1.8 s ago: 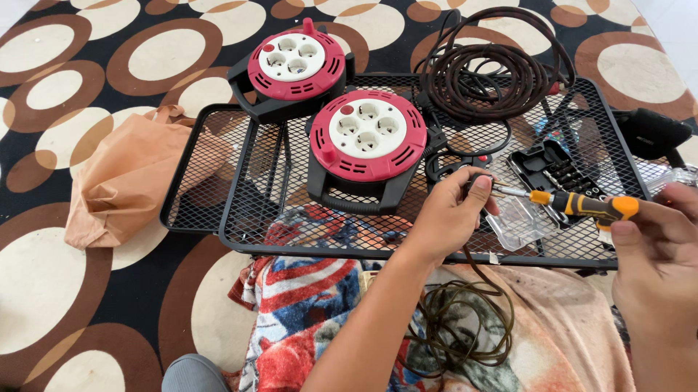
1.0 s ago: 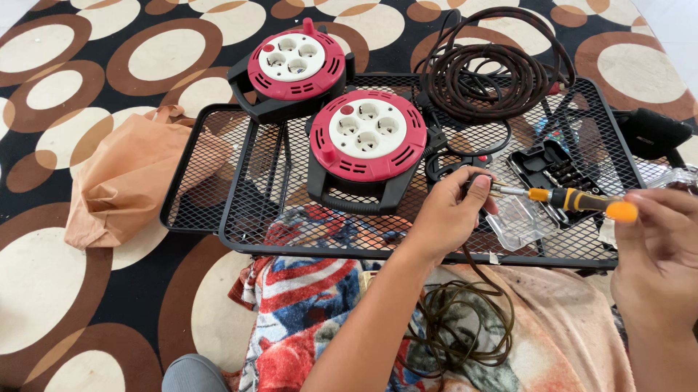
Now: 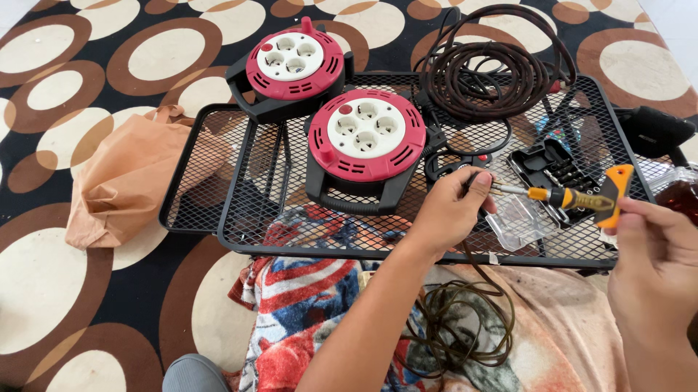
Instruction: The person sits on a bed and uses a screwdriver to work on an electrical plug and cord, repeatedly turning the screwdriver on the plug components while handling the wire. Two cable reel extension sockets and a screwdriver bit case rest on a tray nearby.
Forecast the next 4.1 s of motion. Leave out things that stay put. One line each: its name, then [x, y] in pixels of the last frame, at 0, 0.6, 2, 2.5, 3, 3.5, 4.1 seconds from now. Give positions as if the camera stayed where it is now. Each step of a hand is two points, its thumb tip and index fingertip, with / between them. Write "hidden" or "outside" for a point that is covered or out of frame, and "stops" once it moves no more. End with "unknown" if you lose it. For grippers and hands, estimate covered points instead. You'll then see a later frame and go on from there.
orange and black T-handle screwdriver: [573, 199] [572, 200] [580, 197] [554, 212] [589, 226] [590, 237] [613, 235]
black plug with dark cord: [474, 182] [476, 183] [488, 179] [478, 179] [511, 179] [505, 189] [519, 186]
left hand: [488, 176]/[496, 187] [491, 177]/[497, 185] [495, 179]/[510, 171] [481, 174]/[496, 172] [521, 182]/[525, 163] [514, 202]/[509, 188] [517, 190]/[530, 176]
right hand: [623, 217]/[626, 204] [627, 216]/[619, 211] [652, 221]/[647, 213] [585, 235]/[601, 230] [616, 233]/[608, 234] [608, 242]/[606, 244] [644, 259]/[647, 260]

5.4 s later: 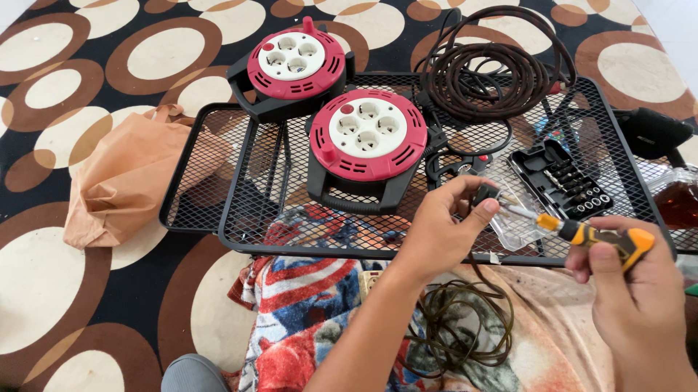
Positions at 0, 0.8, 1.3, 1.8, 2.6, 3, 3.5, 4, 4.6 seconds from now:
orange and black T-handle screwdriver: [577, 232] [562, 232] [550, 236] [548, 237] [554, 237] [565, 232] [563, 235] [581, 234] [572, 220]
black plug with dark cord: [487, 196] [487, 194] [477, 198] [472, 198] [478, 211] [488, 209] [499, 206] [498, 215] [493, 208]
left hand: [496, 205]/[494, 192] [499, 198]/[506, 182] [487, 200]/[491, 196] [487, 196]/[487, 203] [507, 213]/[501, 226] [530, 217]/[513, 217] [533, 206]/[520, 206] [544, 228]/[535, 222] [529, 210]/[522, 204]
right hand: [599, 245]/[597, 232] [586, 248]/[574, 231] [563, 255]/[559, 233] [559, 253]/[555, 235] [568, 250]/[569, 227] [624, 238]/[589, 207] [614, 228]/[597, 207] [621, 247]/[661, 187] [627, 229]/[603, 219]

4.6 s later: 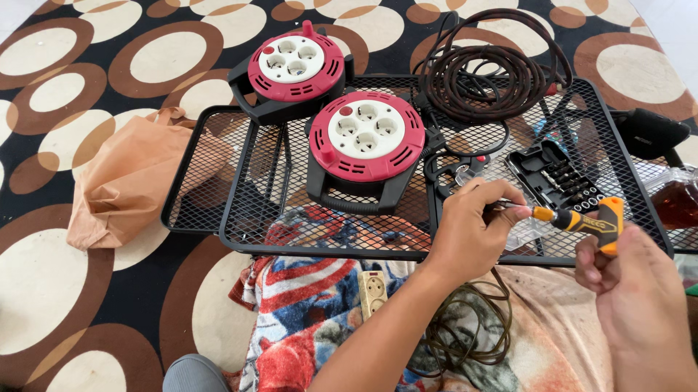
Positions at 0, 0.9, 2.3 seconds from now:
orange and black T-handle screwdriver: [571, 221] [568, 219] [553, 223]
left hand: [528, 210]/[521, 205] [520, 206]/[512, 202] [510, 211]/[507, 207]
right hand: [626, 229]/[602, 220] [628, 232]/[616, 209] [620, 234]/[595, 222]

